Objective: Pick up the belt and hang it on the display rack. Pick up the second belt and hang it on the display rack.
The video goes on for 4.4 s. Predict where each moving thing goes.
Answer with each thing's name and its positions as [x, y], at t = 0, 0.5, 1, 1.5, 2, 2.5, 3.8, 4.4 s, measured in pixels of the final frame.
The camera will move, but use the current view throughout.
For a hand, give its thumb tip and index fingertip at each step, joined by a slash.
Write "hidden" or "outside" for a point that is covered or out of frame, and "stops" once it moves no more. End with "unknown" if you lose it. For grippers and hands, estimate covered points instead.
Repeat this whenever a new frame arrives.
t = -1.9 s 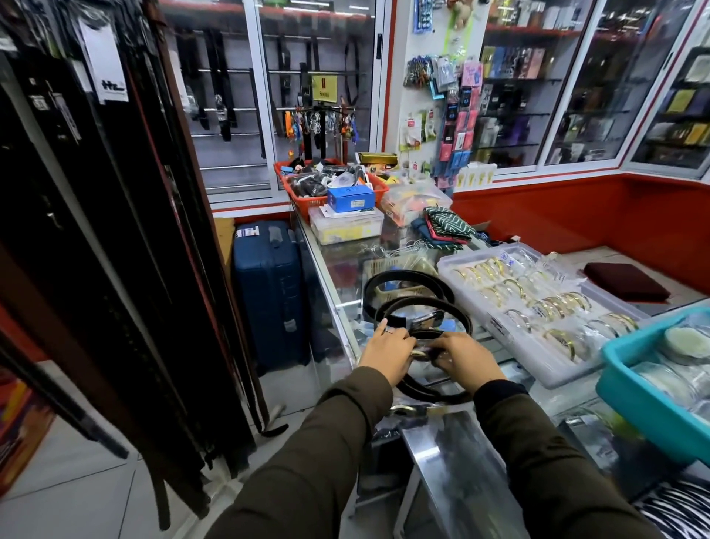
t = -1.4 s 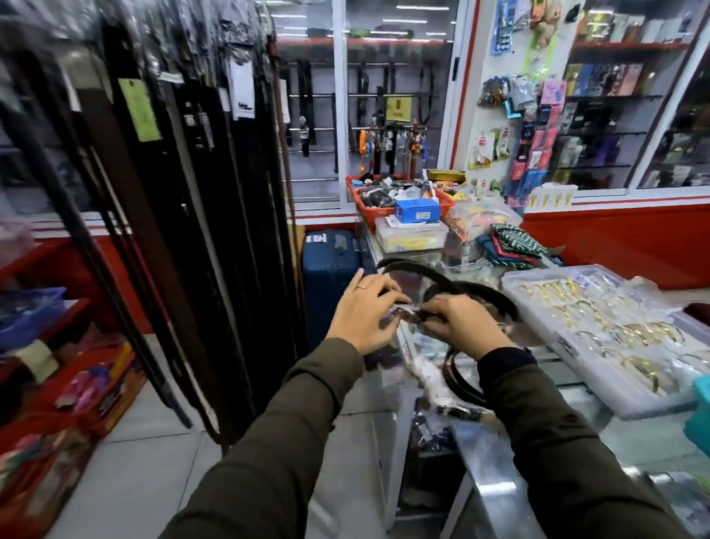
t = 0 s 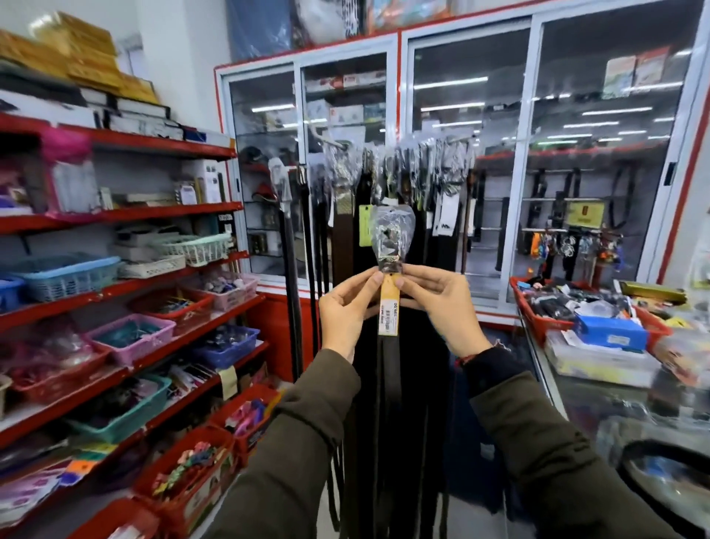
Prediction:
dark leather belt with yellow barcode tag: [390, 383] [324, 305] [322, 291] [329, 297] [335, 318] stops
dark leather belt with yellow and white tag: outside outside outside outside outside outside outside [465, 492]
left hand: [381, 279]/[381, 270] [309, 182]/[310, 179] [305, 164]/[306, 163] [318, 178]/[317, 178] [364, 246]/[354, 214] [508, 409]/[501, 368] outside/[618, 519] [481, 446]/[473, 438]
right hand: [397, 284]/[397, 270] [330, 185]/[333, 179] [323, 164]/[322, 166] [334, 180]/[337, 180] [401, 251]/[411, 222] [539, 417]/[548, 377] outside [489, 464]/[487, 438]

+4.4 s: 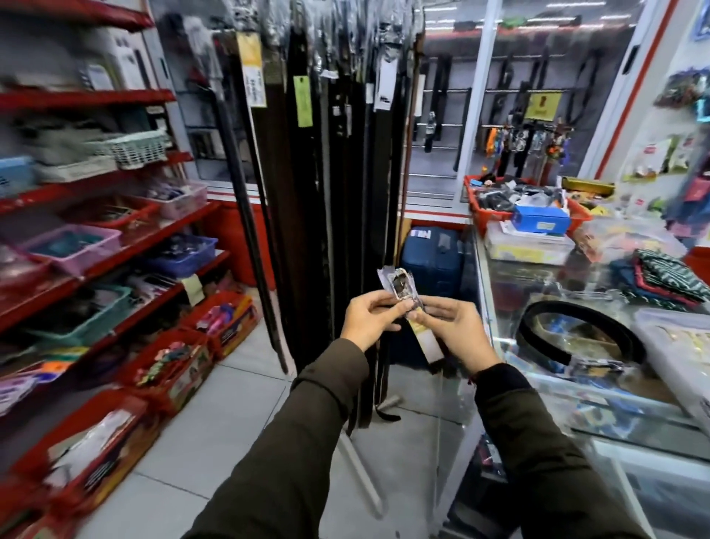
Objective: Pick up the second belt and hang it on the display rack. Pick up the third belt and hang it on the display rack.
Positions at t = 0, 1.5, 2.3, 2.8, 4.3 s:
dark leather belt with yellow and white tag: [390, 339] [262, 185] [276, 164] stops
black belt with plastic-wrapped buckle: [579, 338] [579, 338] [579, 338] [579, 338] [543, 329]
left hand: [407, 306]/[402, 301] [214, 8]/[220, 11] [289, 116]/[275, 72] [386, 257]/[381, 223] [520, 354]/[510, 349]
right hand: [410, 316]/[411, 297] [240, 9]/[244, 4] [315, 118]/[314, 94] [409, 254]/[422, 225] [541, 365]/[542, 362]

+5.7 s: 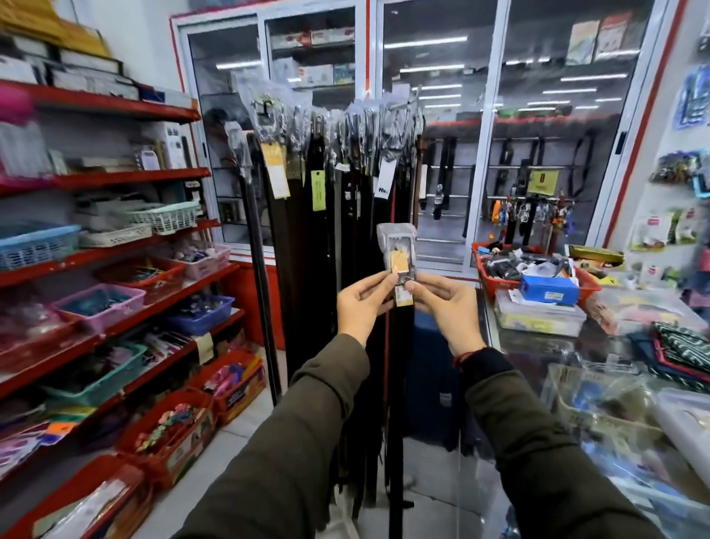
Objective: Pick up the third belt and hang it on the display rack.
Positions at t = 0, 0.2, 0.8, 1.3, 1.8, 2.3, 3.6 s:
black belt with plastic-wrapped buckle: [398, 383] [397, 333] [407, 243] [413, 242] [405, 252] [393, 240] [393, 240]
left hand: [393, 279]/[389, 276] [392, 240]/[388, 227] [416, 128]/[411, 128] [415, 129]/[410, 129] [401, 138]/[392, 136] [397, 167]/[396, 127] [274, 170]/[268, 133]
right hand: [407, 285]/[410, 275] [408, 237]/[411, 228] [430, 134]/[435, 129] [427, 132]/[430, 131] [422, 141]/[423, 137] [406, 168]/[410, 132] [285, 182]/[280, 141]

